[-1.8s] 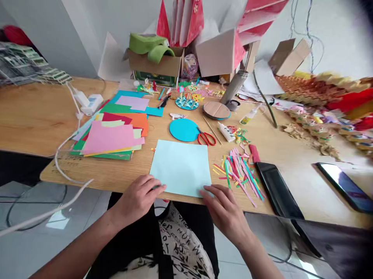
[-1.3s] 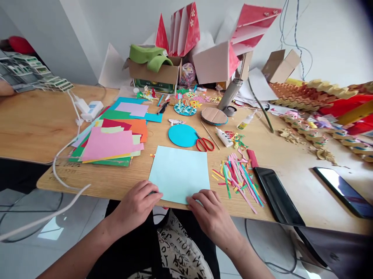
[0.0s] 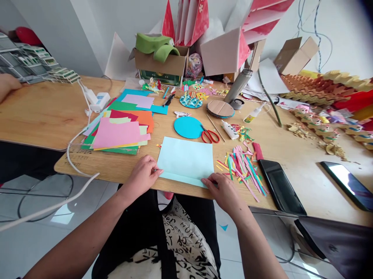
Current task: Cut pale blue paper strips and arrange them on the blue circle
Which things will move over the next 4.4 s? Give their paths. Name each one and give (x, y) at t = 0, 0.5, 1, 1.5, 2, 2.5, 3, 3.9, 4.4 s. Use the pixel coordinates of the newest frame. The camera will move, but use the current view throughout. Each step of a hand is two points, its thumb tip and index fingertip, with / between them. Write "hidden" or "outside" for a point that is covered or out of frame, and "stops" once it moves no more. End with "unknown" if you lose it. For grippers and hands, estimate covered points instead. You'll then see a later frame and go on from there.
right hand: (203, 178)/(208, 188) (203, 179)/(209, 186) (211, 178)/(220, 188) stops

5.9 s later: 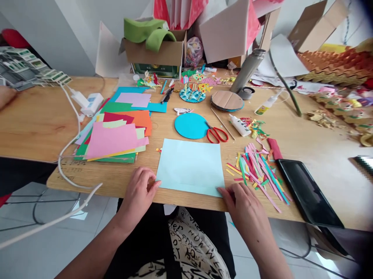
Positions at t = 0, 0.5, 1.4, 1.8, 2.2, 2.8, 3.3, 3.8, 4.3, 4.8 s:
left hand: (157, 180)/(155, 182) (165, 190)/(173, 193) (193, 214)/(202, 187) (190, 214)/(202, 188) (192, 217)/(199, 187) (190, 219)/(192, 186) (192, 219)/(189, 187) (193, 220)/(194, 189) (195, 221)/(194, 188) (188, 213)/(199, 189)
right hand: (221, 189)/(230, 199) (220, 187)/(229, 199) (227, 190)/(237, 203) (226, 192)/(234, 202) stops

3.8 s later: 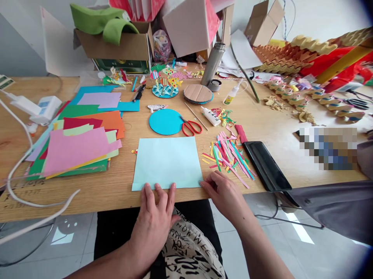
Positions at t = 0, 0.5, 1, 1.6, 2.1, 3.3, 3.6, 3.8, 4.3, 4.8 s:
left hand: (177, 215)/(174, 185) (179, 214)/(174, 184) (172, 208)/(178, 184) (170, 207)/(179, 185) (167, 206)/(177, 185) (164, 205)/(169, 186) (162, 204)/(168, 187) (162, 203)/(167, 185) (149, 203)/(149, 185) (140, 203)/(146, 188)
right hand: (203, 181)/(210, 189) (204, 182)/(210, 190) (202, 182)/(210, 190) (191, 199)/(191, 184) (175, 213)/(179, 187) (171, 211)/(177, 185) (163, 216)/(170, 185) (172, 215)/(177, 186) (190, 209)/(197, 185) (174, 216)/(185, 183)

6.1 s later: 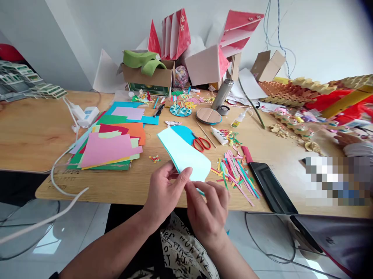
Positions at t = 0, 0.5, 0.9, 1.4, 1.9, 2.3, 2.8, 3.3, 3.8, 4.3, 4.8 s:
pale blue paper sheet: (185, 155) (194, 160) (185, 174) (181, 162) (179, 178) (178, 181) (178, 180) stops
left hand: (191, 168)/(190, 172) (175, 174)/(189, 160) (153, 173)/(167, 167) (137, 165)/(152, 157) (146, 196)/(159, 191) (150, 204)/(158, 202) (153, 194)/(153, 199) (152, 190)/(148, 195) (150, 189)/(145, 196) stops
right hand: (191, 188)/(185, 178) (209, 204)/(209, 186) (218, 190)/(212, 184) (216, 176)/(211, 172) (211, 203)/(202, 200) (209, 206)/(201, 201) (205, 201)/(205, 205) (203, 195)/(208, 204) (201, 193)/(211, 202) (201, 191)/(215, 203) (208, 194)/(217, 204)

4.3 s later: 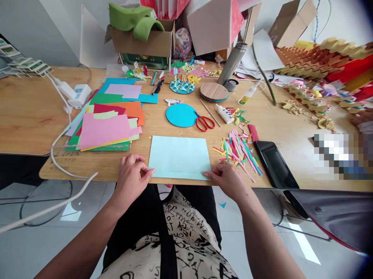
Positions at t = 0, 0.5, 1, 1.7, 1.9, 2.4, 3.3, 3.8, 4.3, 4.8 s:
right hand: (203, 169)/(217, 180) (210, 172)/(218, 181) stops

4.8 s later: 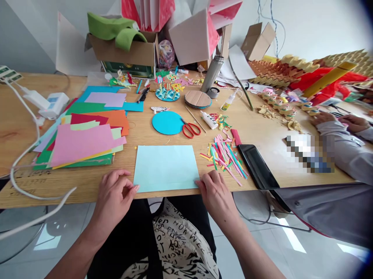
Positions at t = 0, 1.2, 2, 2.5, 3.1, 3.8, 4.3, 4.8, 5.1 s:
left hand: (136, 184)/(130, 192) (138, 203)/(148, 193) (166, 206)/(181, 183) (165, 206)/(185, 184) (160, 204)/(177, 183) (155, 202)/(150, 186) (142, 203)/(147, 187) (170, 200)/(172, 187) (165, 202)/(169, 188)
right hand: (200, 180)/(201, 187) (198, 181)/(202, 188) (199, 181)/(201, 186) (200, 189)/(199, 180) (187, 206)/(188, 187) (186, 203)/(186, 184) stops

